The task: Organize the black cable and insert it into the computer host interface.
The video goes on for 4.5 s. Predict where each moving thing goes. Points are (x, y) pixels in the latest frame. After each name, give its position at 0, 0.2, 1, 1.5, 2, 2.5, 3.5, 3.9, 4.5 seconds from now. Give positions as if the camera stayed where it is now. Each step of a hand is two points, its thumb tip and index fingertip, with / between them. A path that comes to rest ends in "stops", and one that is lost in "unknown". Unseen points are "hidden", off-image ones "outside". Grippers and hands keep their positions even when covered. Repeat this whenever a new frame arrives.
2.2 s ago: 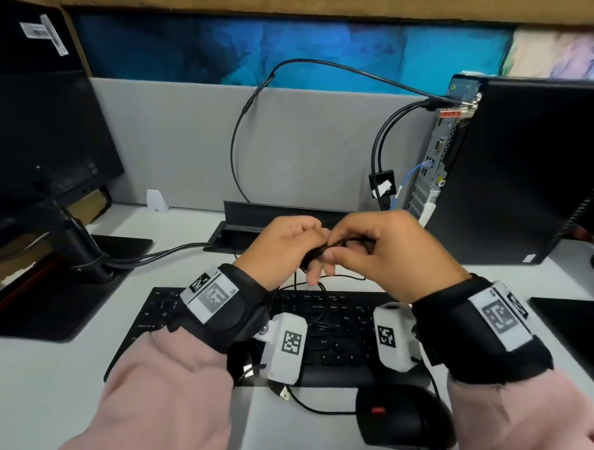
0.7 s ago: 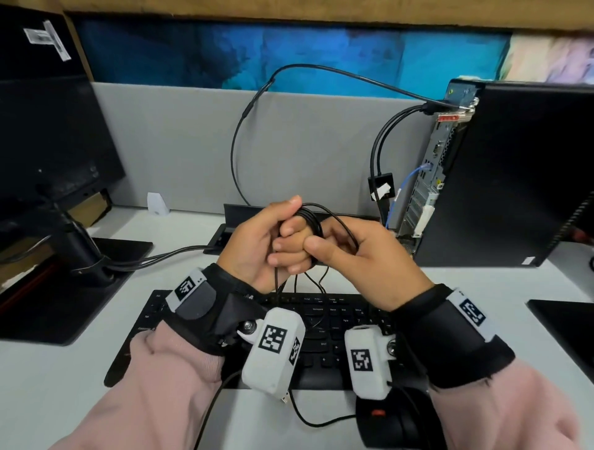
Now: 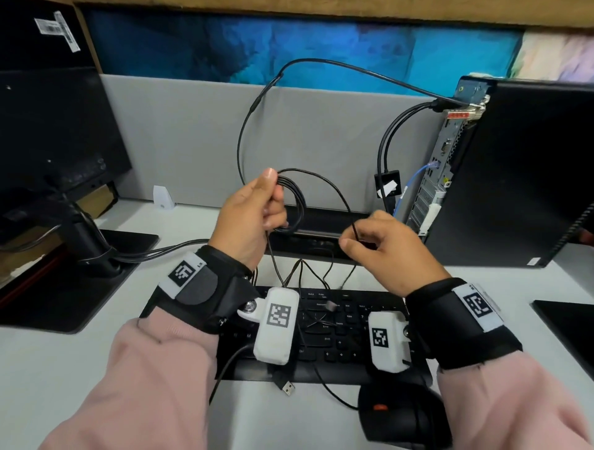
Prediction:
black mouse USB cable: (298, 199) (293, 200) (330, 233) (285, 215) (309, 232) (370, 238) (396, 234) (403, 216) (401, 214)
left hand: (271, 173)/(278, 196) (264, 170)/(272, 192) (313, 197)/(317, 223) (266, 191)/(276, 214) (298, 208)/(311, 220) (382, 202)/(394, 202) (415, 199)/(416, 197) (415, 178)/(416, 185) (415, 173)/(413, 181)
right hand: (342, 240)/(346, 250) (350, 247)/(359, 267) (344, 213)/(326, 224) (368, 214)/(362, 219) (397, 203)/(398, 200) (409, 202)/(404, 196) (430, 174)/(426, 169) (452, 63)/(456, 73) (444, 67)/(460, 95)

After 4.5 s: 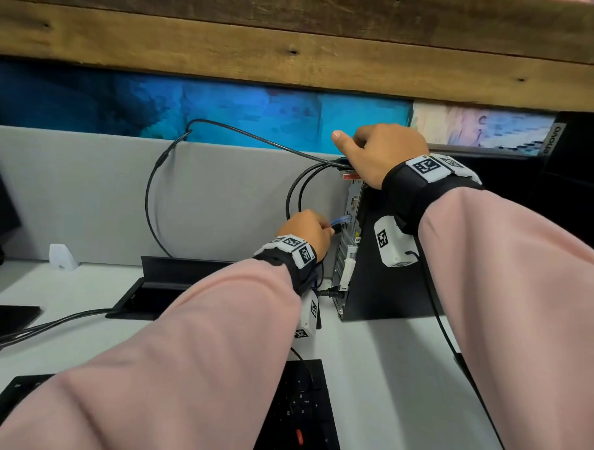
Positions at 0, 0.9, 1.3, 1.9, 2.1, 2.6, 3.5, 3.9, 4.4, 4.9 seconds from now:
black mouse USB cable: (321, 269) (317, 259) (317, 269) (327, 264) (326, 263) (322, 267) (267, 269) (271, 284) (273, 295) (270, 304)
left hand: (331, 227)/(331, 235) (327, 221)/(332, 227) (329, 223)/(321, 237) (325, 228)/(327, 237) (327, 227)/(330, 235) (331, 218)/(332, 221) (258, 234)/(268, 242) (262, 258)/(262, 267) (259, 296)/(253, 296) (256, 299)/(245, 301)
right hand: (336, 132)/(359, 156) (333, 134)/(360, 161) (334, 135)/(362, 161) (335, 133)/(362, 161) (335, 133)/(362, 161) (335, 133)/(362, 159) (281, 271)/(287, 271) (280, 283)/(279, 280) (285, 288)/(277, 274) (292, 301)/(281, 300)

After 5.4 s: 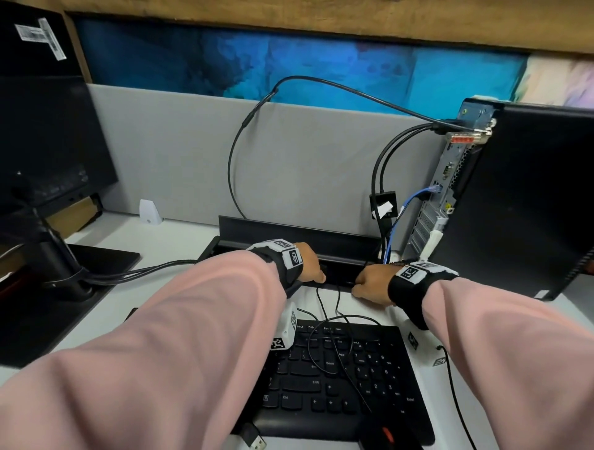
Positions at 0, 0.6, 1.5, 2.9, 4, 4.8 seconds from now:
black mouse USB cable: (338, 286) (335, 288) (316, 290) (329, 282) (320, 296) (379, 313)
black keyboard USB cable: (323, 353) (323, 353) (323, 353) (323, 353) (296, 314) (338, 328)
left hand: (325, 277)/(311, 274) (311, 287)/(321, 284) (312, 278)/(317, 278) (327, 269)/(333, 270) (291, 304)/(282, 296) (337, 324)/(348, 312)
right hand: (352, 289)/(362, 297) (349, 268)/(344, 264) (320, 282)/(348, 293) (333, 288)/(327, 291) (327, 290)/(302, 289) (368, 286)/(344, 280)

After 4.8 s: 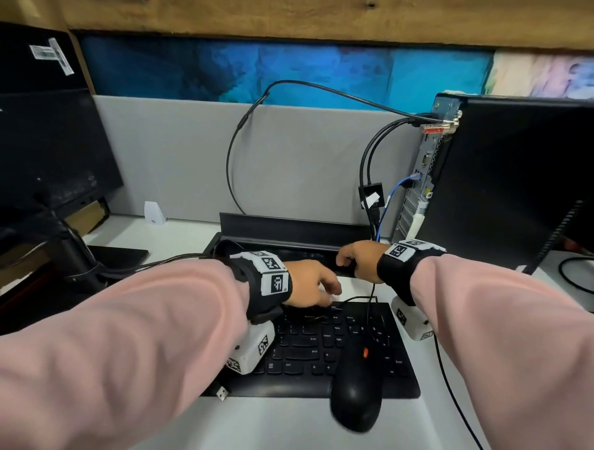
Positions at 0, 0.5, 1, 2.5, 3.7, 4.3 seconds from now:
black mouse USB cable: (371, 292) (360, 294) (354, 268) (343, 290) (336, 270) (388, 267)
black mouse with red wheel: (357, 385) (357, 385) (366, 347) (333, 337) (345, 333) (412, 305)
black keyboard USB cable: (334, 306) (355, 327) (334, 344) (373, 349) (370, 363) (349, 351)
left hand: (332, 301)/(342, 291) (354, 321)/(347, 305) (335, 336)/(339, 333) (336, 301)/(337, 299) (330, 277)/(337, 285) (327, 272)/(325, 278)
right hand: (360, 269)/(339, 265) (355, 283)/(347, 285) (359, 248)/(350, 245) (372, 313)/(361, 309) (337, 296)/(342, 297) (395, 275)/(399, 280)

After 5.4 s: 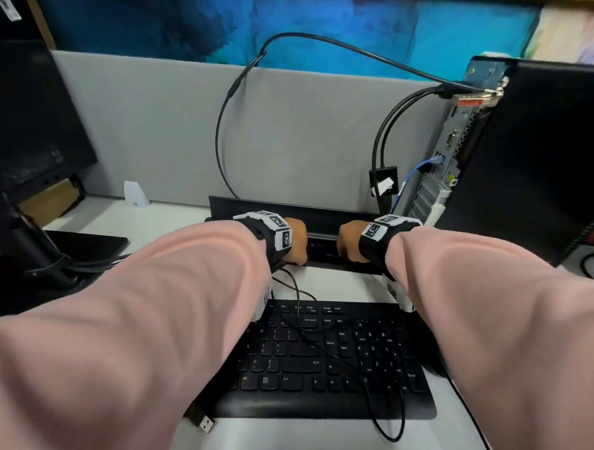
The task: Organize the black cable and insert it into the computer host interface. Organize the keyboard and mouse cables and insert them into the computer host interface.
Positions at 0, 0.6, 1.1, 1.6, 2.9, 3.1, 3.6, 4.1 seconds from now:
black mouse with red wheel: (429, 343) (429, 343) (429, 343) (429, 343) (475, 396) (473, 388) (487, 418) outside
black keyboard USB cable: (339, 357) (339, 357) (339, 357) (339, 357) (335, 366) (336, 367) (339, 372) (299, 261)
left hand: (299, 259)/(293, 258) (298, 253)/(296, 254) (298, 253)/(295, 254) (297, 251)/(294, 255) (284, 329)/(286, 298) (281, 323)/(286, 307) (288, 302)/(291, 308) (193, 224)/(199, 229)
right hand: (347, 255)/(350, 258) (312, 271)/(334, 265) (310, 257)/(331, 258) (311, 268)/(331, 263) (442, 347)/(462, 343) (437, 343)/(456, 340) (324, 363)/(339, 369) (455, 174)/(424, 193)

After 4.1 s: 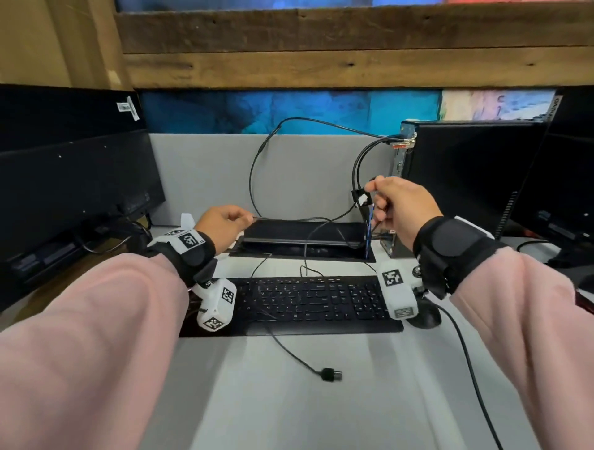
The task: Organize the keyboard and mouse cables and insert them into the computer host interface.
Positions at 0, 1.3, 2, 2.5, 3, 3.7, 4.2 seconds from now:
black keyboard USB cable: (311, 232) (306, 241) (311, 237) (305, 240) (297, 241) (309, 225) (297, 237)
left hand: (252, 219)/(255, 221) (290, 246)/(288, 260) (290, 238)/(292, 251) (291, 242)/(295, 254) (283, 239)/(289, 248) (282, 235)/(287, 247) (286, 234)/(290, 245)
right hand: (378, 179)/(366, 188) (342, 224)/(346, 249) (330, 227)/(329, 236) (310, 226)/(313, 240) (304, 227)/(299, 222) (338, 203)/(338, 213) (301, 223)/(300, 228)

